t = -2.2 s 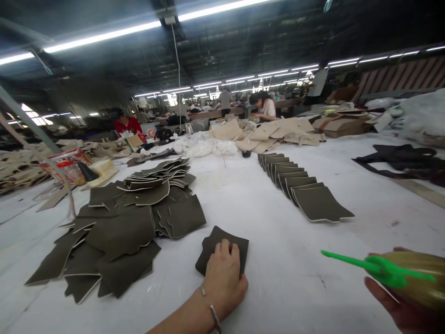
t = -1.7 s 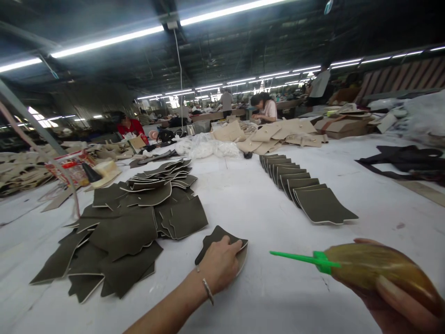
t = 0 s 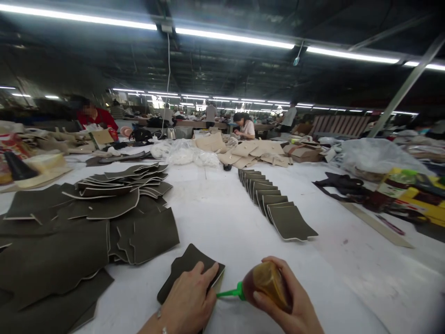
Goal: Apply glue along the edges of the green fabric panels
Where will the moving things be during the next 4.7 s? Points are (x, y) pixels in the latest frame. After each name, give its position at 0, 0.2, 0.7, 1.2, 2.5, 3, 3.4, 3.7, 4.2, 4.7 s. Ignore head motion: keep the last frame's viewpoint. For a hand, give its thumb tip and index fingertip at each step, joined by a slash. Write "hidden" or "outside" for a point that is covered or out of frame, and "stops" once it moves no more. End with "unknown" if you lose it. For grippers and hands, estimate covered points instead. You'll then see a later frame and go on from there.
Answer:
glue bottle with green nozzle: (264, 286) (270, 276) (262, 303) (265, 298) (270, 302) (266, 312) (272, 288) (272, 279) (273, 276) (274, 281)
right hand: (261, 281)/(269, 259) (260, 279)/(270, 258) (258, 294)/(264, 270) (260, 304)/(265, 275) (264, 311)/(268, 277) (262, 318)/(264, 278) (266, 291)/(271, 263) (267, 283)/(272, 259) (269, 278)/(276, 256) (269, 281)/(276, 261)

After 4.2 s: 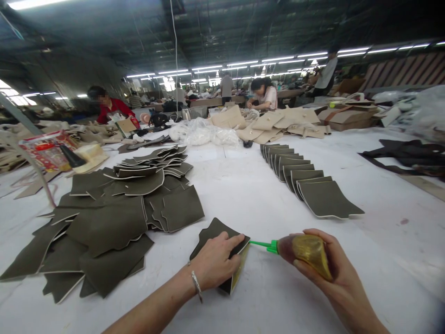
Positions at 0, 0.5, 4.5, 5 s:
dark green fabric panel: (220, 251) (221, 253) (333, 206) (333, 206)

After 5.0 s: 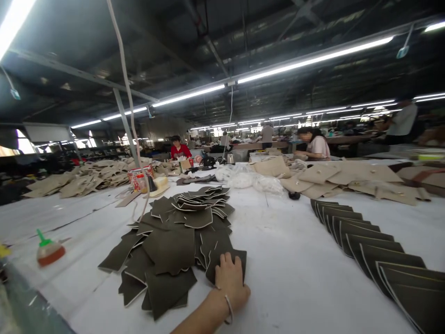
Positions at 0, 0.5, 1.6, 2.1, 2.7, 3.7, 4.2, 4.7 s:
dark green fabric panel: (227, 263) (234, 300) (238, 314) (242, 317) stops
left hand: (244, 293)/(236, 263) outside/(247, 322) (263, 313)/(273, 311) (263, 315)/(272, 312) (264, 319)/(273, 321) (263, 322)/(273, 310) (263, 322)/(272, 307) (262, 321)/(271, 305)

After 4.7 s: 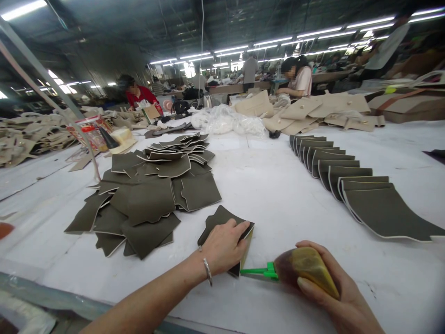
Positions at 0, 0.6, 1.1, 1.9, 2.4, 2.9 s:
glue bottle with green nozzle: (304, 271) (305, 274) (308, 261) (304, 256) (306, 243) (305, 242)
right hand: (300, 264)/(302, 244) (302, 267)/(305, 245) (305, 254)/(308, 237) (300, 251)/(304, 235) (300, 242)/(307, 228) (302, 242)/(306, 227)

